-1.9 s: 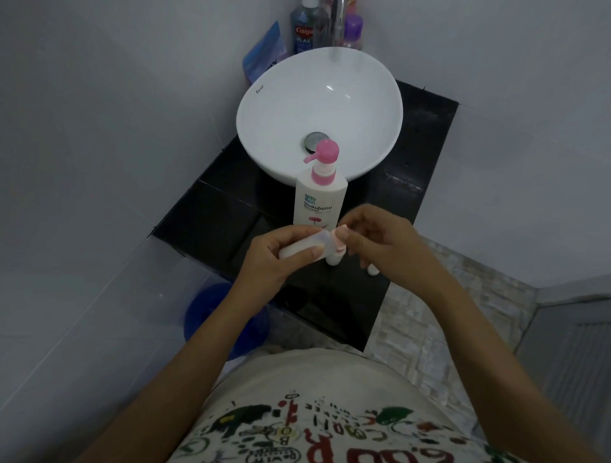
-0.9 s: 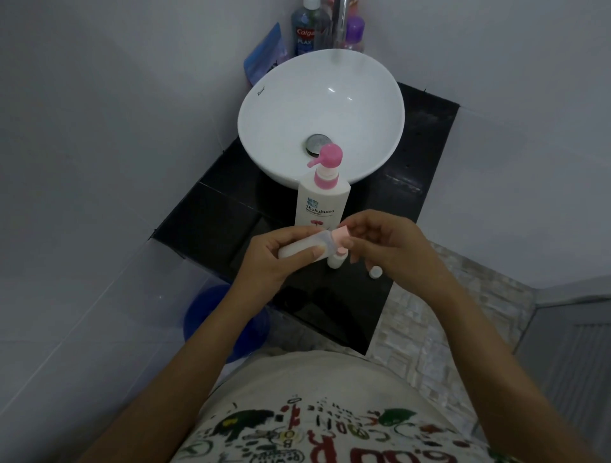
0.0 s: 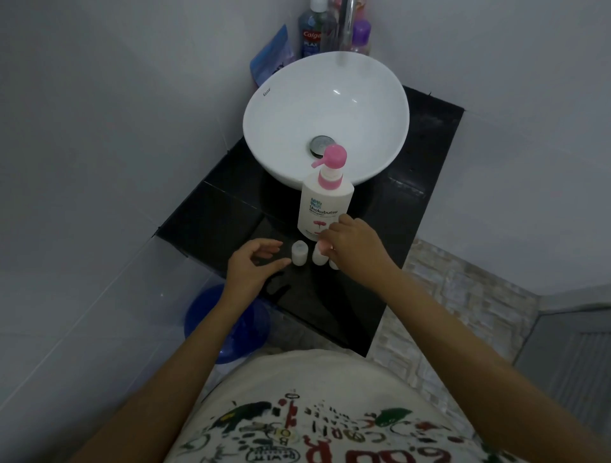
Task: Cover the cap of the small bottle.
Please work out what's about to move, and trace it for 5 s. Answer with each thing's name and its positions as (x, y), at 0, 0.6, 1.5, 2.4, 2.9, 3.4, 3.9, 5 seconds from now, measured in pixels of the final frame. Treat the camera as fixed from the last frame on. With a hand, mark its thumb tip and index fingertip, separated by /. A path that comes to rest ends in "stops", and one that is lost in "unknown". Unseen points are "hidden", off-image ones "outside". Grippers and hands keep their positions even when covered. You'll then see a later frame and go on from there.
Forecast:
small translucent white bottle: (300, 254) (294, 254) (291, 245) (304, 251) (308, 250) (309, 249) (311, 248) (306, 246)
small white bottle cap: hidden hidden (374, 269) (337, 237) (342, 239) (344, 240) (346, 237) (340, 232)
left hand: (289, 263)/(282, 245) (301, 269)/(294, 242) (296, 253)/(289, 228) (306, 250)/(311, 234) (309, 248)/(313, 234) (312, 246)/(316, 233) stops
right hand: (325, 245)/(320, 233) (314, 250)/(314, 229) (373, 265)/(375, 267) (345, 244)/(336, 224) (343, 236)/(342, 234) (344, 218)/(344, 244) (342, 232)/(340, 228) (337, 233)/(331, 225)

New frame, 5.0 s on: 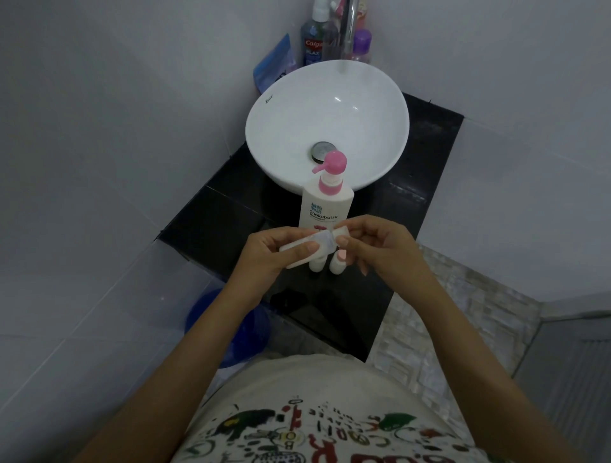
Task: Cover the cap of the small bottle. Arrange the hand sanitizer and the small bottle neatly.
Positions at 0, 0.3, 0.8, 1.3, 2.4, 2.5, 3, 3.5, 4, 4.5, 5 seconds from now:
white pump bottle with pink top: (327, 206) (327, 206) (327, 206) (327, 206) (327, 206) (327, 206) (327, 207) (241, 173) (161, 169) (152, 166) (146, 160)
small translucent white bottle: (307, 248) (307, 246) (309, 244) (301, 251) (291, 251) stops
small white bottle cap: (341, 235) (339, 234) (340, 231) (308, 232) (291, 242) stops
left hand: (313, 246)/(318, 232) (315, 249)/(318, 228) (318, 248)/(317, 224) (312, 255)/(306, 237) (284, 240)/(287, 212) (299, 229)/(294, 201) (312, 227)/(310, 208) (246, 203)/(233, 188) (180, 198)/(162, 197) (175, 197)/(156, 195) (151, 241)/(144, 233)
right hand: (338, 236)/(333, 229) (339, 233)/(332, 232) (338, 229)/(333, 230) (335, 235)/(335, 216) (343, 229)/(352, 207) (337, 230)/(344, 208) (334, 228)/(338, 214) (269, 195)/(266, 181) (197, 186)/(184, 170) (191, 185)/(176, 167) (199, 198)/(197, 183)

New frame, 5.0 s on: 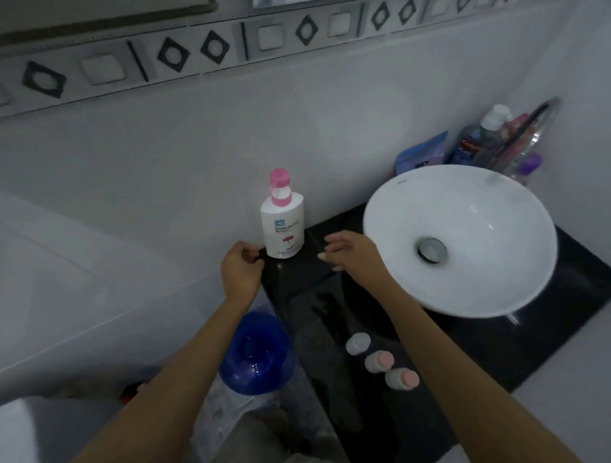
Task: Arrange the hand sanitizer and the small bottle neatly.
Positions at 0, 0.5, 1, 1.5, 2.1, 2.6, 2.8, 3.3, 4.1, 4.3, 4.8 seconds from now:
small bottle with pink cap: (379, 362) (379, 362) (392, 380) (387, 370) (331, 268) (320, 260) (317, 257) (320, 261) stops
small bottle with pink cap: (402, 379) (402, 379) (402, 379) (402, 379) (402, 379) (402, 379) (402, 379) (402, 379) (417, 405) (407, 387) (350, 262)
small translucent white bottle: (357, 345) (357, 345) (371, 365) (362, 351) (305, 275) (302, 264) (301, 262) (305, 266) stops
small white bottle cap: (362, 341) (362, 341) (378, 361) (367, 346) (305, 267) (301, 255) (302, 254) (305, 257) stops
left hand: (260, 262)/(260, 254) (359, 366)/(370, 323) (367, 370)/(374, 352) (362, 358)/(366, 340) (312, 282)/(306, 273) (305, 273)/(299, 263) (304, 273)/(300, 262) (295, 302)/(289, 291) (338, 388)/(341, 365) (338, 395)/(343, 374) (337, 383)/(345, 359)
right hand: (318, 256)/(323, 240) (386, 365)/(406, 345) (383, 378)/(401, 368) (382, 368)/(397, 365) (328, 268)/(338, 267) (318, 264)/(323, 259) (313, 263)/(320, 258) (330, 280)/(338, 267) (409, 406)/(422, 401) (401, 389)/(411, 382) (346, 267)/(352, 261)

